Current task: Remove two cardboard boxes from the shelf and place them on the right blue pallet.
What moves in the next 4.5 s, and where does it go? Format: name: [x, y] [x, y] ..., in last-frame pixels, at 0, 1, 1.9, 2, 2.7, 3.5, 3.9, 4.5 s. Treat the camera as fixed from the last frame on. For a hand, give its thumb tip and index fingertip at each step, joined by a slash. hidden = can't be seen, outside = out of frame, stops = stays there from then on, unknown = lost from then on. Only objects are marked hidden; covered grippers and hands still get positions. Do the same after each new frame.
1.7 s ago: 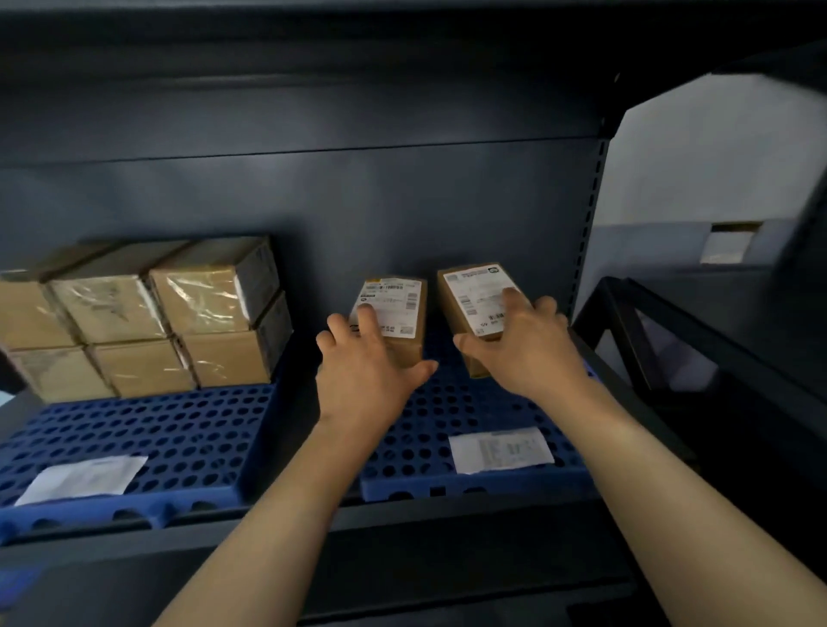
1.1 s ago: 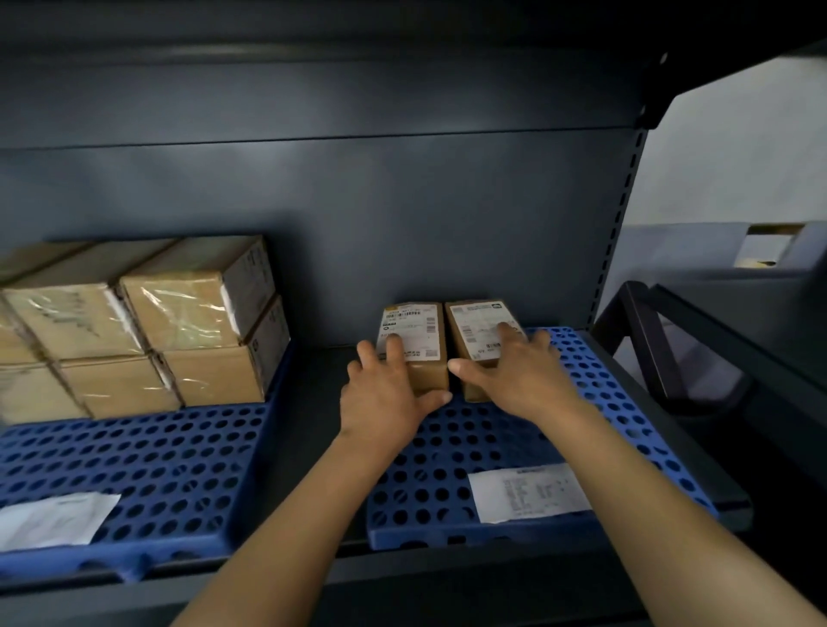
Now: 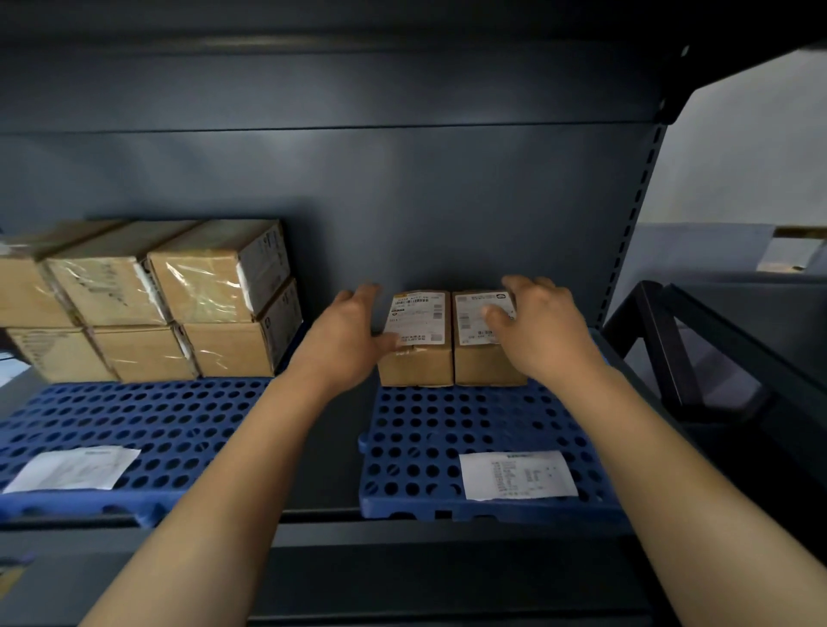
small cardboard box with white label: [486, 335] [499, 348] stops
left hand: [401, 333]/[382, 281] [794, 447]/outside unknown
right hand: [485, 301]/[506, 271] outside unknown

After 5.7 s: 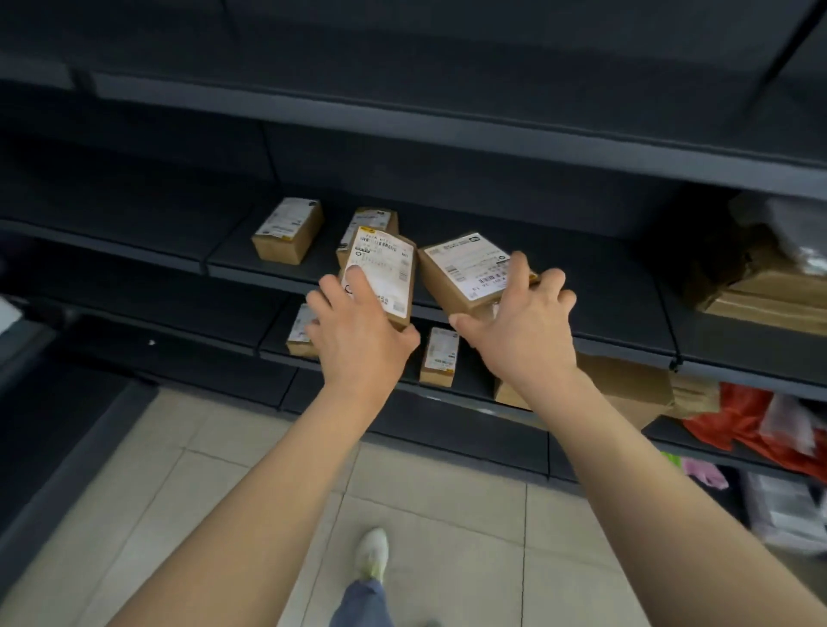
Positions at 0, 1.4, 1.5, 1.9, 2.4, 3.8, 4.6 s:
small cardboard box with white label: [470, 277] outside outside outside outside outside outside
small cardboard box with white label: [380, 274] outside outside outside outside outside outside
left hand: [413, 327]/[355, 276] outside outside outside outside outside outside
right hand: [452, 311]/[518, 246] outside outside outside outside outside outside

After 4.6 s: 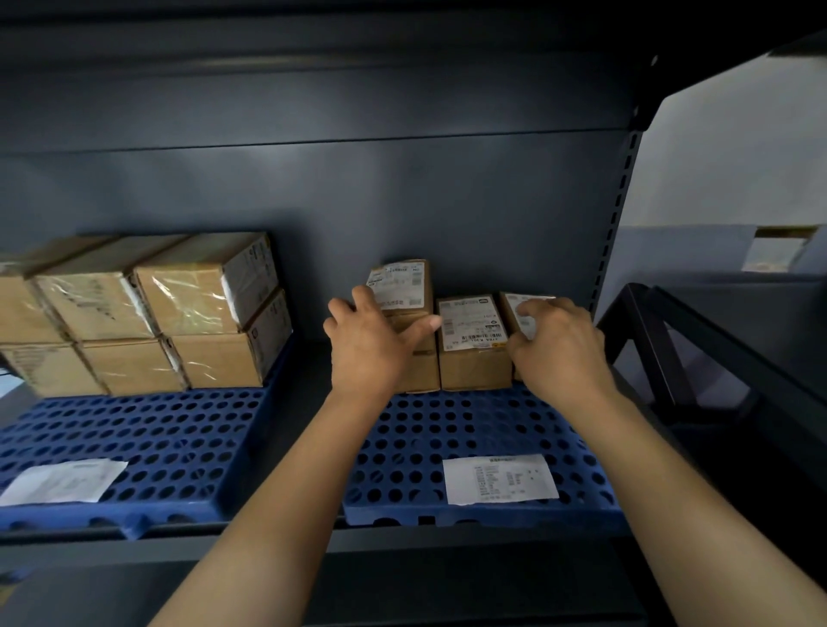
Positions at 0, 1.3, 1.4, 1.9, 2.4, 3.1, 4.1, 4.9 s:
small cardboard box with white label: [527, 323] [546, 350] stops
small cardboard box with white label: [402, 297] [390, 312] stops
left hand: [439, 315]/[370, 288] [583, 408]/[598, 398] [658, 468]/[682, 458] unknown
right hand: [518, 329]/[521, 303] [648, 427]/[660, 400] [754, 520]/[765, 489] unknown

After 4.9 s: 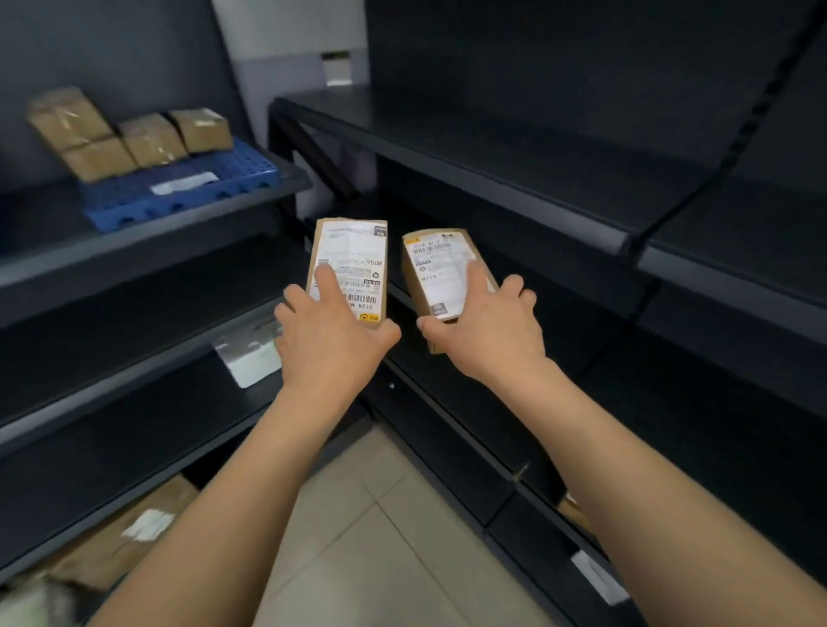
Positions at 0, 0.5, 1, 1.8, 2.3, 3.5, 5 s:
small cardboard box with white label: [68, 119] [68, 119] [68, 119] [68, 119] [68, 119] [60, 102] [64, 97]
small cardboard box with white label: [350, 269] [198, 166] [144, 88] [113, 58] [122, 86] [125, 98] [125, 98]
small cardboard box with white label: [443, 275] [291, 162] [239, 84] [171, 47] [171, 65] [163, 73] [151, 63]
left hand: [387, 321]/[326, 267] [240, 199]/[170, 165] [193, 114]/[120, 88] [133, 59]/[78, 45] [150, 79]/[98, 75] [112, 135]/[41, 77] [86, 131]/[34, 79]
right hand: [418, 314]/[472, 254] [277, 203]/[321, 153] [229, 120]/[262, 84] [166, 76]/[204, 51] [162, 86]/[194, 68] [150, 92]/[195, 62] [152, 95]/[174, 52]

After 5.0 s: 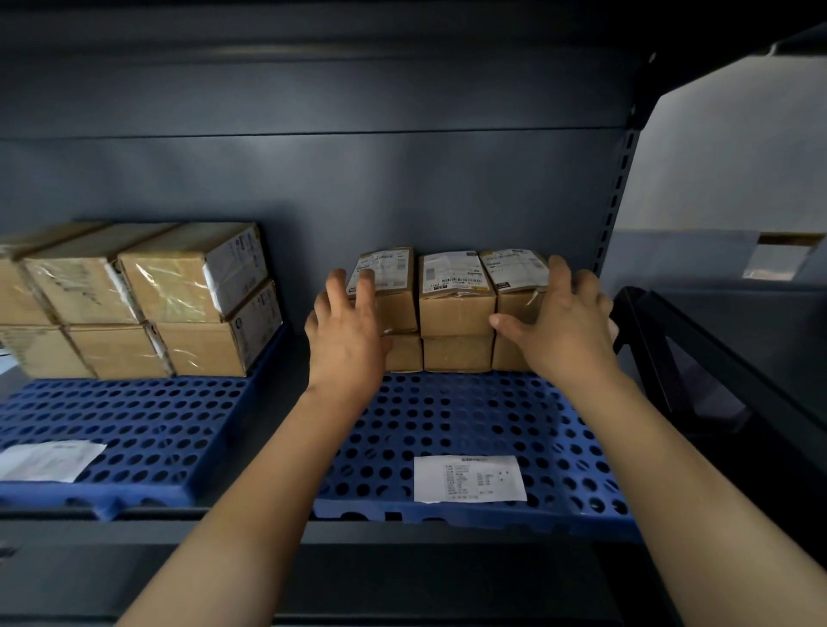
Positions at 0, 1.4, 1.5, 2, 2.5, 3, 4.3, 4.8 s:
small cardboard box with white label: [385, 291] [381, 312] stops
small cardboard box with white label: [519, 284] [536, 300] stops
left hand: [386, 338]/[364, 270] outside outside unknown
right hand: [492, 314]/[555, 253] outside unknown

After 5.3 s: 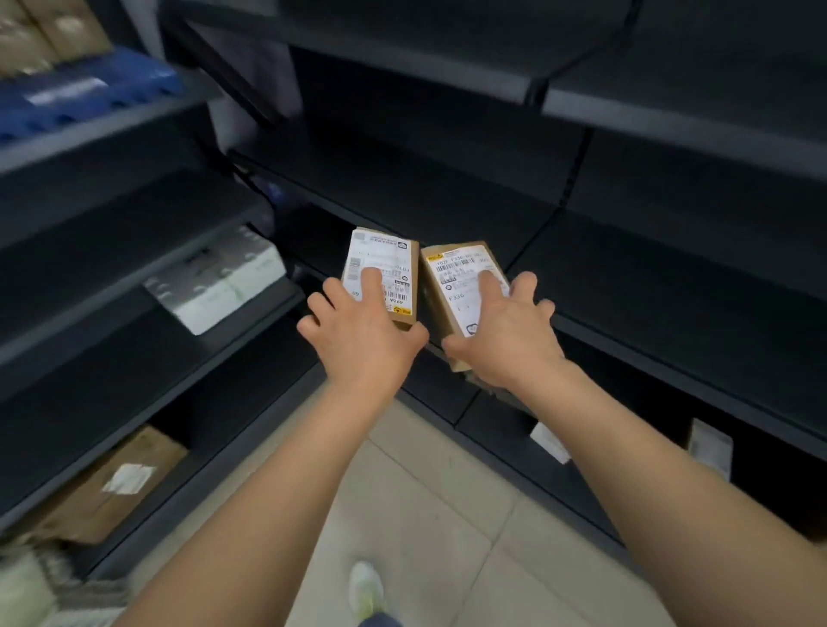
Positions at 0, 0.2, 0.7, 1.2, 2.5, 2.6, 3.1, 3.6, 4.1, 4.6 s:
small cardboard box with white label: [382, 274] [279, 193] [45, 59] outside outside outside outside outside outside outside
small cardboard box with white label: [464, 291] [383, 181] [156, 8] outside outside outside outside stops
left hand: [415, 324]/[371, 278] [323, 241]/[258, 192] [91, 86]/outside [18, 3]/outside outside outside outside outside outside outside
right hand: [445, 340]/[482, 275] [382, 250]/[419, 173] [163, 73]/[191, 4] outside outside outside outside outside outside outside

